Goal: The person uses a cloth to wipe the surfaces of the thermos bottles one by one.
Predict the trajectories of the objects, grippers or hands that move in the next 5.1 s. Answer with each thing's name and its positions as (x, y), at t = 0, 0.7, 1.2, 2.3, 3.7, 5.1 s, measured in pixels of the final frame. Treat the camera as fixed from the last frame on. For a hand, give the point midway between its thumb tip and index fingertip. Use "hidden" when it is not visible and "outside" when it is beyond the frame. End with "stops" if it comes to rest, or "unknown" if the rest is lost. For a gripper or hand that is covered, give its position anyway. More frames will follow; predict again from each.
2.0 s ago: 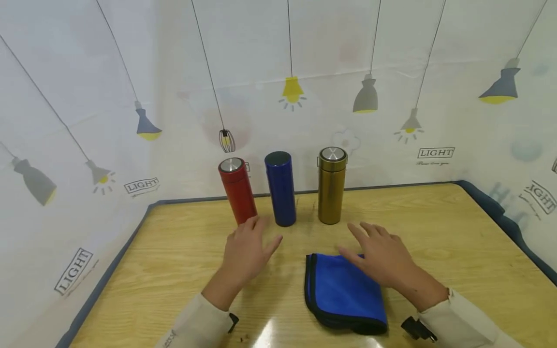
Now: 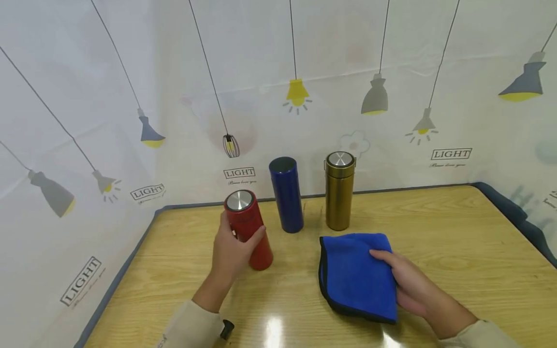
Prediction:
red thermos bottle: (250, 230) (302, 264) (311, 265) (310, 265) stops
blue cloth with black trim: (358, 275) (346, 262) (345, 266) (348, 263) (347, 267) (343, 270)
left hand: (253, 213) (301, 246) (310, 245) (310, 244) (310, 244) (312, 239)
right hand: (360, 246) (346, 233) (326, 256) (331, 253) (331, 255) (325, 259)

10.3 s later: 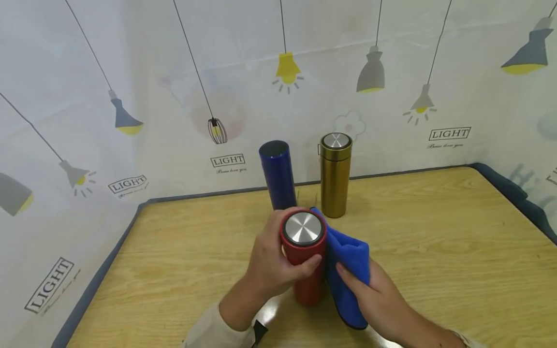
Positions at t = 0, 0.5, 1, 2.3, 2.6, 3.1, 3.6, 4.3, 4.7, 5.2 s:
red thermos bottle: (305, 258) (299, 256) (297, 252) (295, 252) (296, 252) (298, 252) stops
left hand: (311, 228) (299, 228) (302, 224) (293, 227) (296, 224) (302, 223) stops
right hand: (331, 249) (329, 249) (324, 244) (320, 250) (320, 251) (324, 247) (323, 247) (324, 255) (319, 259) (329, 252)

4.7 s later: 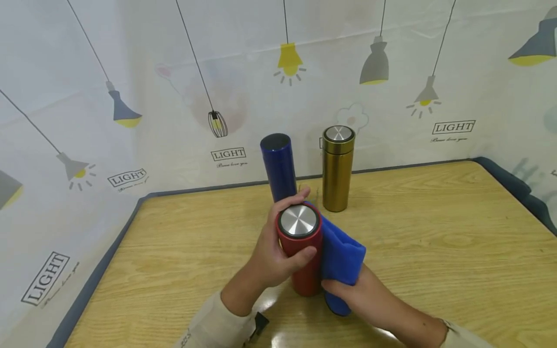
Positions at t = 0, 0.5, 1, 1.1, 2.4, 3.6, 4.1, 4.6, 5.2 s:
red thermos bottle: (302, 249) (301, 250) (301, 250) (299, 248) (305, 249) (306, 249) (311, 257) (310, 264) (311, 268)
blue cloth with black trim: (341, 259) (345, 250) (341, 255) (340, 256) (347, 252) (354, 214) (342, 208) (308, 222) (310, 224)
left hand: (307, 220) (306, 220) (300, 222) (298, 222) (309, 222) (314, 229) (320, 235) (321, 237) (324, 238)
right hand: (321, 254) (331, 246) (324, 249) (325, 249) (333, 244) (352, 201) (330, 201) (310, 233) (311, 235)

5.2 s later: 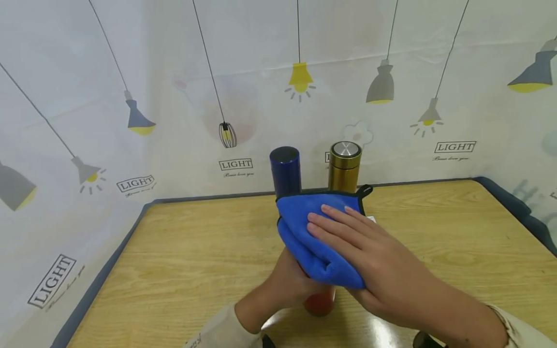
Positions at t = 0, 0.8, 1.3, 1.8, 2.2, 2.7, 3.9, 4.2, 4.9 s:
red thermos bottle: (319, 278) (318, 281) (318, 283) (318, 285) (317, 283) (318, 284) (304, 255) (298, 249) (296, 239)
blue cloth with black trim: (320, 235) (321, 238) (322, 243) (321, 246) (322, 245) (322, 245) (366, 258) (357, 268) (336, 300)
left hand: (331, 249) (334, 248) (331, 248) (332, 249) (331, 248) (330, 248) (314, 230) (309, 228) (305, 224)
right hand: (322, 246) (321, 251) (320, 254) (322, 260) (322, 257) (321, 257) (367, 236) (358, 240) (341, 259)

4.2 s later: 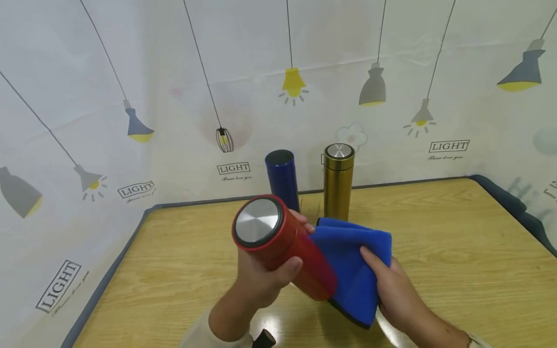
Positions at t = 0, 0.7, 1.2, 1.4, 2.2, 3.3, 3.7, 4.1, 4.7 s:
red thermos bottle: (288, 250) (286, 241) (295, 245) (295, 245) (284, 238) (253, 210) (237, 200) (233, 199) (232, 198)
blue cloth with black trim: (352, 268) (330, 299) (331, 301) (331, 302) (334, 300) (359, 262) (374, 258) (374, 265) (374, 265)
left hand: (298, 230) (294, 226) (305, 229) (303, 227) (287, 217) (255, 187) (240, 176) (235, 175) (233, 177)
right hand: (352, 241) (335, 259) (335, 262) (334, 262) (336, 259) (368, 231) (382, 226) (382, 232) (380, 234)

